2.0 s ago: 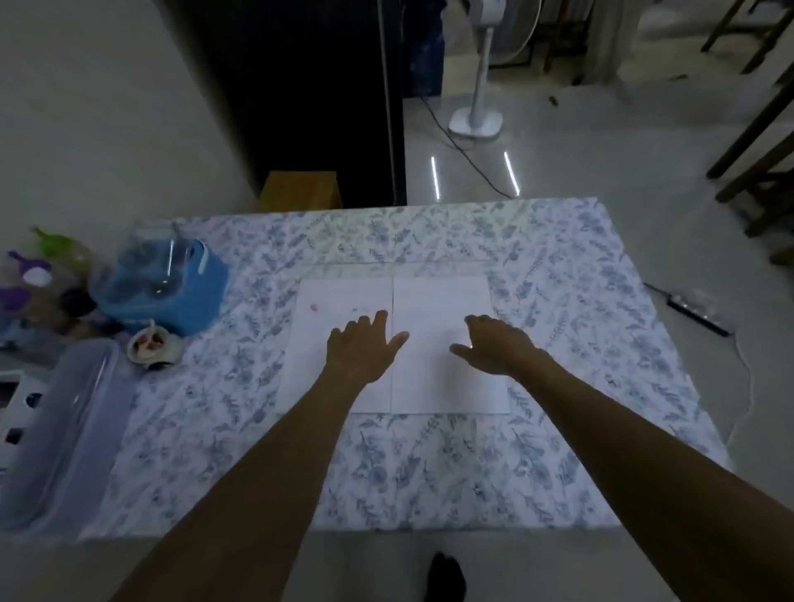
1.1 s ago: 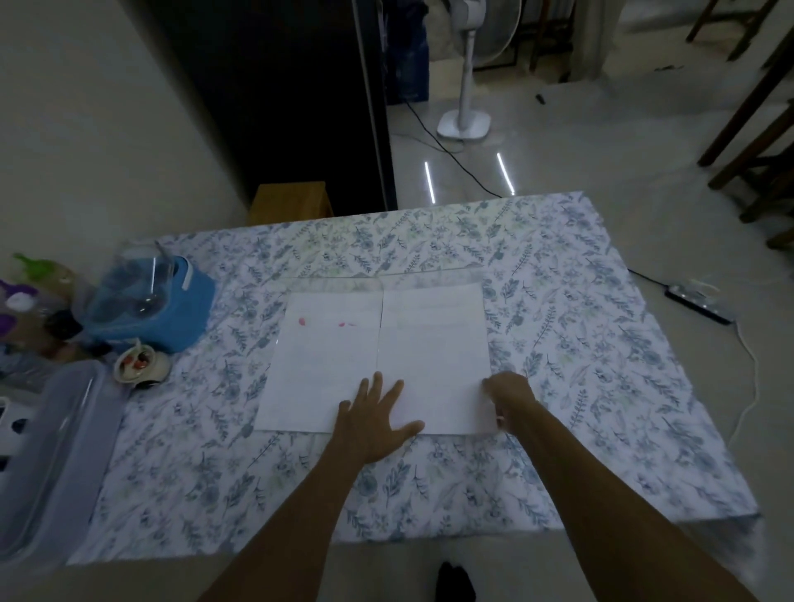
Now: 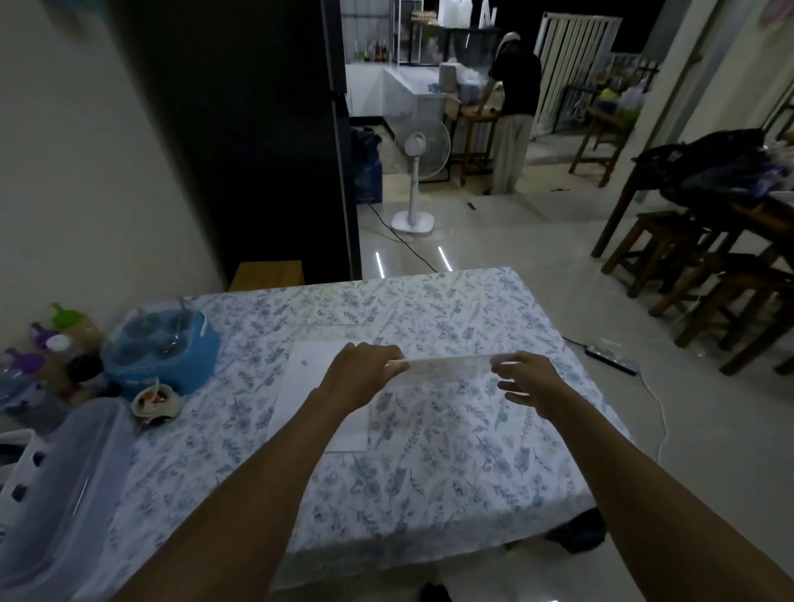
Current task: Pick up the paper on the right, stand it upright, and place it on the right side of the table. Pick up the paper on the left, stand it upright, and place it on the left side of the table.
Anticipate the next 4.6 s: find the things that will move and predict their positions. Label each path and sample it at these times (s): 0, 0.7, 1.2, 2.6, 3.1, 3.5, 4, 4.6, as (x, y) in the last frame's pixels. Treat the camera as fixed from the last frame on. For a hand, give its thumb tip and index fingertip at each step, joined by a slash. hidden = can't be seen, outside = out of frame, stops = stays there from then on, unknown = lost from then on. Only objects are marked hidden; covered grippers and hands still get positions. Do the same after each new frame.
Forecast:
Thai food menu stand: (449, 370) (431, 322) stops
Chinese food menu stand: (323, 393) (323, 393) (323, 393) (310, 385) (310, 358) (305, 338) (304, 326) (306, 347)
left hand: (403, 360)/(396, 363) (397, 297)/(390, 283) (362, 323)/(352, 287) (230, 399)/(249, 398) (243, 365)/(243, 358) (240, 321)/(243, 322) (238, 291)/(241, 312) (236, 312)/(241, 326)
right hand: (497, 373)/(492, 365) (471, 338)/(473, 342) (427, 373)/(443, 367) (373, 409)/(355, 392) (346, 344)/(349, 339) (341, 305)/(343, 306) (336, 281)/(339, 286) (340, 296)/(342, 303)

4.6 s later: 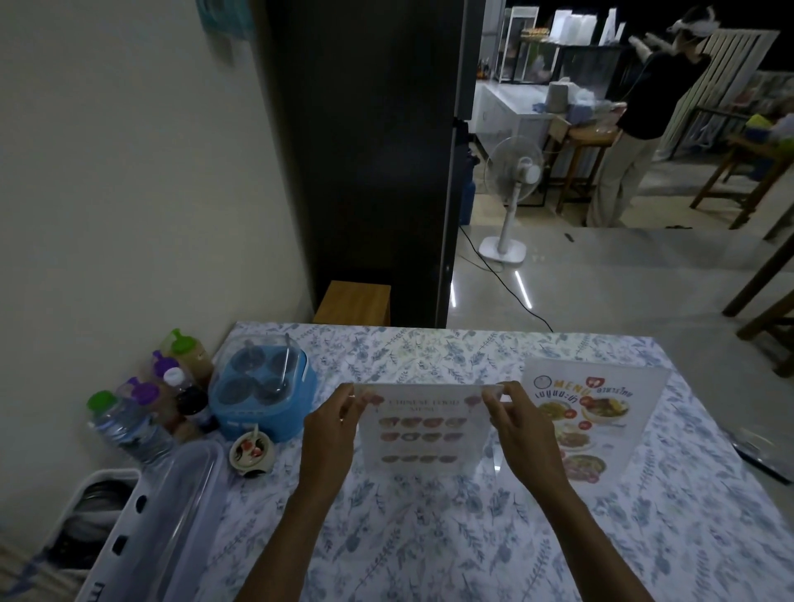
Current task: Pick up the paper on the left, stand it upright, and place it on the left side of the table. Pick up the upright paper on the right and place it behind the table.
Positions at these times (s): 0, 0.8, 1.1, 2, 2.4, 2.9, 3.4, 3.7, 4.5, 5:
Thai food menu stand: (583, 426) (583, 426) (583, 426) (577, 422) (599, 363) (647, 298) (637, 297) stops
Chinese food menu stand: (423, 429) (421, 411) stops
left hand: (363, 392)/(366, 410) (377, 385)/(357, 357) (397, 392)/(386, 366) (534, 430)/(514, 422) (559, 368)/(540, 362) (618, 307)/(594, 307) (608, 305)/(591, 308) (611, 309)/(592, 306) (590, 351)/(564, 339) (504, 384)/(504, 381)
right hand: (489, 393)/(487, 399) (503, 396)/(501, 370) (522, 419)/(521, 394) (624, 439)/(642, 427) (645, 376)/(647, 369) (691, 305)/(692, 303) (673, 305)/(675, 307) (674, 310)/(676, 310) (605, 361)/(612, 352) (517, 403)/(525, 381)

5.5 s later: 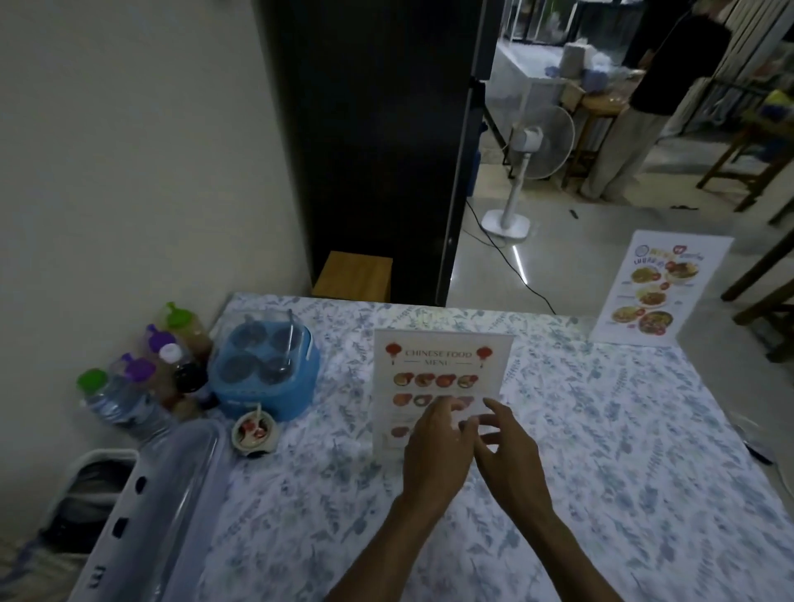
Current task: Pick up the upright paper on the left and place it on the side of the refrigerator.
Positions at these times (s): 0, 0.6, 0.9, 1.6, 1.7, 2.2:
Chinese food menu stand: (435, 395) (435, 395) (436, 378) (344, 247) (314, 250) (256, 259)
left hand: (471, 408)/(461, 396) (414, 372)/(350, 345) (402, 351)/(391, 358) (300, 215)/(292, 214) (277, 219)/(271, 219) (219, 232)/(211, 237)
right hand: (465, 425)/(480, 394) (480, 388)/(540, 371) (478, 374)/(485, 389) (373, 253)/(375, 255) (348, 255)/(347, 256) (287, 256)/(286, 259)

